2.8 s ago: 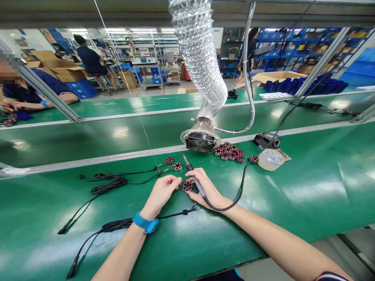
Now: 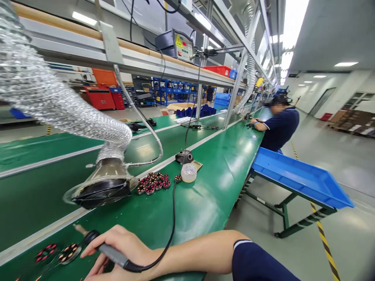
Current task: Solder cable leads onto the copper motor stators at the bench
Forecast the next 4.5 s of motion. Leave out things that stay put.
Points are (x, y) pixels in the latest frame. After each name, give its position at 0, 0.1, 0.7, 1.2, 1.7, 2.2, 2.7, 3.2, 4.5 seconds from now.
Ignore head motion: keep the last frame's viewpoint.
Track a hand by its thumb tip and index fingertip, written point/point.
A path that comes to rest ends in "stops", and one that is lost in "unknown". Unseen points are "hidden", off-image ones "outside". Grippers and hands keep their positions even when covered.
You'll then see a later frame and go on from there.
soldering iron: (110, 251) (106, 253) (105, 257) (104, 260) (102, 266) (105, 260) (126, 230) (129, 233) (126, 235)

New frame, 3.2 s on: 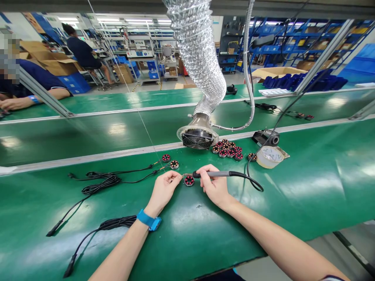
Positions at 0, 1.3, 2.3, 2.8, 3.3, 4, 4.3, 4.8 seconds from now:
soldering iron: (212, 174) (210, 174) (192, 178) (208, 177) (213, 182) (214, 182) (214, 182) (193, 179)
right hand: (202, 170)/(197, 175) (200, 169)/(195, 171) (187, 178)/(179, 171) (198, 170)/(194, 172) (204, 173)/(198, 184) (205, 171)/(198, 182) (205, 172)/(198, 182) (186, 180)/(179, 169)

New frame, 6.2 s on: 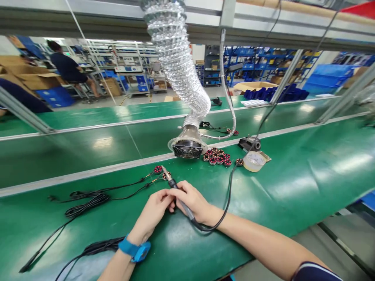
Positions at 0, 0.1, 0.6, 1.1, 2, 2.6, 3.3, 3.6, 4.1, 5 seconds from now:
soldering iron: (179, 197) (179, 198) (183, 192) (188, 190) (198, 199) (197, 195) (184, 191) (185, 191) (184, 193) (179, 198)
bundled black cable: (104, 246) (101, 248) (99, 248) (102, 247) (102, 248) (102, 248) (101, 248) (96, 251) (96, 251) (100, 250)
solder wire: (127, 126) (125, 126) (125, 127) (126, 127) (126, 128) (126, 128) (126, 128) (125, 128) (125, 128) (118, 124)
right hand: (178, 200)/(164, 194) (178, 199)/(165, 193) (181, 197)/(173, 188) (182, 191)/(177, 183) (187, 196)/(184, 201) (188, 190)/(183, 192) (180, 197)/(172, 184) (180, 197)/(174, 183) (179, 199)/(173, 185) (178, 199)/(170, 194)

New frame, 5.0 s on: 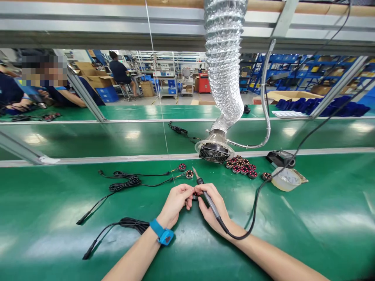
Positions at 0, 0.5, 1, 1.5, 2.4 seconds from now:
soldering iron: (207, 197) (224, 190) (331, 168) (321, 161) (317, 171)
solder wire: (162, 121) (140, 123) (153, 123) (181, 123) (177, 117)
left hand: (196, 188)/(194, 194) (180, 177)/(186, 177) unknown
right hand: (202, 198)/(195, 191) (216, 184)/(213, 176) (314, 159)/(311, 162) (310, 157)/(309, 160) (270, 167)/(270, 160)

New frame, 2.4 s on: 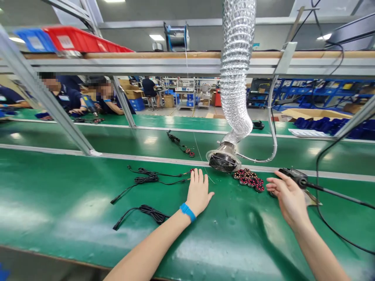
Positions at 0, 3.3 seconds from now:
left hand: (214, 193)/(206, 175) (172, 197)/(175, 183)
right hand: (273, 180)/(276, 174) (200, 218)/(196, 220)

